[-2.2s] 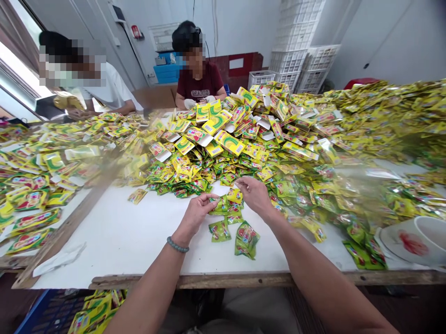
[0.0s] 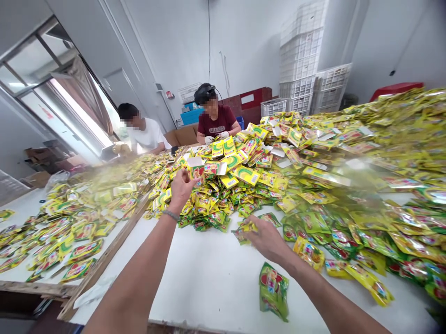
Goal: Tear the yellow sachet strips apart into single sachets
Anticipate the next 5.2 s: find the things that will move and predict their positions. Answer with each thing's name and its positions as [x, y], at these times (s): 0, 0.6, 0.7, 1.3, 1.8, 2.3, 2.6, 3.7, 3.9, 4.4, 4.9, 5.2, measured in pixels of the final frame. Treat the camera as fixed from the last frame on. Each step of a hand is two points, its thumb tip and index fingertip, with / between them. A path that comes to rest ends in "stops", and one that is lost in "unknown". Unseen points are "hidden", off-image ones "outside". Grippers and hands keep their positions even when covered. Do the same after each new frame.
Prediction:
yellow printed carton: [202, 171] [231, 246] [232, 247] [231, 248] [231, 246] [226, 233] [228, 236] [228, 251] [225, 248] [221, 257] hidden hidden
large green sachet: [274, 290] [274, 290] [274, 290] [274, 290] [274, 290] [274, 290] [274, 290] [274, 290] [274, 290] [274, 290] [275, 307] [274, 312]
left hand: [202, 180]/[193, 176] [232, 236]/[230, 235] [235, 239]/[232, 237] [239, 243]/[235, 231] [238, 238]/[234, 228] [226, 225]/[219, 214] [230, 231]/[222, 216] [230, 233]/[222, 226] [224, 230]/[218, 225] [223, 236]/[216, 225] [160, 277]/[160, 268] [235, 225]/[239, 224]
right hand: [244, 231]/[244, 228] [246, 228]/[249, 223] [244, 230]/[247, 226] [244, 230]/[240, 216] [243, 228]/[239, 223] [239, 226]/[240, 221] [234, 228]/[236, 224] [236, 234]/[234, 233] [234, 237]/[228, 234] [229, 238]/[221, 232] [265, 295]/[258, 278] [260, 244]/[262, 239]

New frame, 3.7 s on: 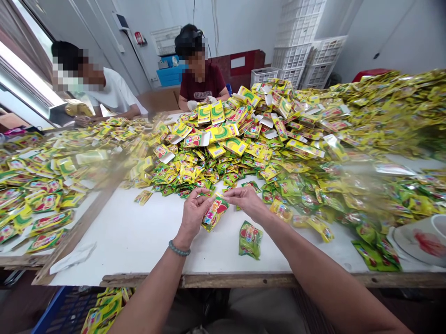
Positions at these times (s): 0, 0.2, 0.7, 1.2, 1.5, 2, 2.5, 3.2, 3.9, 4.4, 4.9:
yellow printed carton: [214, 212] [211, 211] [207, 218] hidden hidden hidden hidden hidden hidden hidden hidden
yellow printed carton: [196, 140] [196, 140] [196, 140] [196, 140] [196, 140] [196, 140] [196, 140] [196, 140] [196, 140] [194, 138] [219, 206]
bunch of green and yellow sachets: hidden hidden hidden hidden hidden [233, 185] [227, 193] [228, 205] [242, 245] [234, 211] [244, 183]
large green sachet: [249, 239] [249, 239] [249, 239] [250, 251] [249, 254] [249, 254] [249, 254] [249, 254] [249, 254] hidden hidden
left hand: [216, 197]/[208, 192] [211, 194]/[204, 191] [210, 199]/[203, 191] [146, 238]/[145, 231] [220, 191]/[224, 191] [227, 180]/[228, 176] [214, 192]/[209, 190] [223, 201]/[223, 199] [203, 162]/[203, 152] [197, 150]/[192, 139] [226, 200]/[220, 192]
right hand: [222, 198]/[220, 198] [220, 200]/[214, 198] [216, 201]/[208, 196] [243, 244]/[238, 233] [241, 206]/[244, 203] [246, 184]/[245, 188] [231, 190]/[232, 185] [230, 200]/[229, 199] [239, 244]/[235, 240] [236, 210]/[233, 209] [241, 180]/[240, 176]

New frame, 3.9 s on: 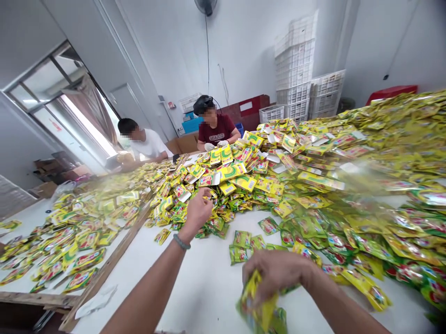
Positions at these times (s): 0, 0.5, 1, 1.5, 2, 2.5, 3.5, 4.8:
yellow printed carton: [208, 180] [207, 179] [232, 249] [230, 253] [232, 257] [231, 253] [225, 244] [227, 252]
bunch of green and yellow sachets: [256, 302] [249, 255] [255, 223] [248, 234] [248, 240] [241, 234] hidden hidden
left hand: [215, 201]/[214, 192] [211, 189]/[206, 180] [238, 242]/[232, 232] [237, 244]/[234, 234] [239, 248]/[236, 238] [238, 244]/[234, 235] [228, 232]/[221, 224] [230, 237]/[224, 229]
right hand: [252, 299]/[249, 294] [251, 254]/[248, 252] [250, 219]/[251, 214] [246, 227]/[245, 222] [245, 238]/[242, 234] [242, 231]/[238, 222] [232, 234]/[232, 232] [234, 236]/[233, 236]

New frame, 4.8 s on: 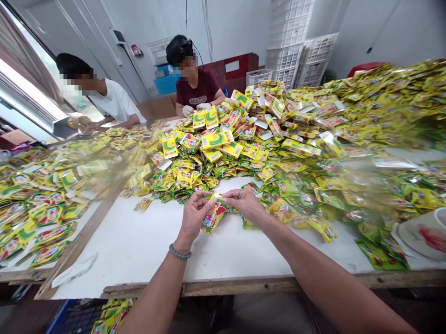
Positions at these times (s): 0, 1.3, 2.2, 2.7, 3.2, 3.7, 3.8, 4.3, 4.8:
left hand: [216, 201]/[210, 194] [106, 261]/[115, 248] [188, 182]/[184, 173] [217, 199]/[209, 201] [220, 208]/[216, 198] [220, 202]/[216, 197] [220, 201]/[214, 197] [194, 174]/[193, 167] [184, 152]/[180, 142]
right hand: [221, 199]/[218, 200] [243, 190]/[237, 185] [228, 202]/[225, 192] [227, 196]/[230, 191] [224, 196]/[232, 194] [224, 196]/[232, 199] [223, 196]/[231, 200] [222, 198]/[229, 203] [219, 200]/[224, 206]

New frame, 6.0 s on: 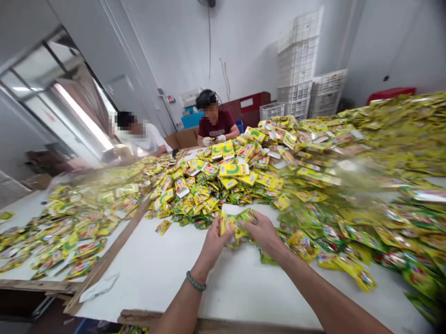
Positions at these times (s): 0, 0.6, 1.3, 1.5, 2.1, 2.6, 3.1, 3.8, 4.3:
yellow printed carton: [226, 225] [232, 238] [231, 240] [231, 240] [230, 233] [230, 245] [230, 246] [224, 249] outside
left hand: [234, 226]/[229, 217] [235, 232]/[234, 230] [236, 232]/[232, 224] [236, 233]/[233, 224] [234, 231]/[227, 217] [232, 230]/[221, 222] [234, 233]/[230, 222] [223, 229]/[224, 226] unknown

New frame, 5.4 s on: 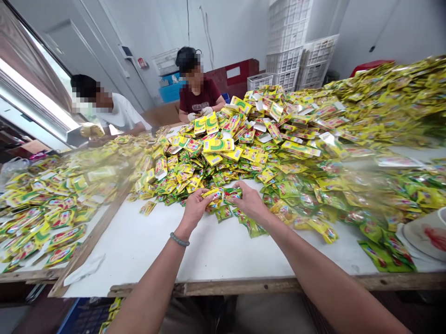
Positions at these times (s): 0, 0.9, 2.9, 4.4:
yellow printed carton: [161, 168] [161, 168] [153, 155] hidden
left hand: [217, 193]/[213, 192] [219, 204]/[214, 198] [156, 168]/[164, 168] unknown
right hand: [229, 197]/[231, 190] [222, 198]/[228, 191] [224, 194]/[227, 200] [224, 193]/[227, 196]

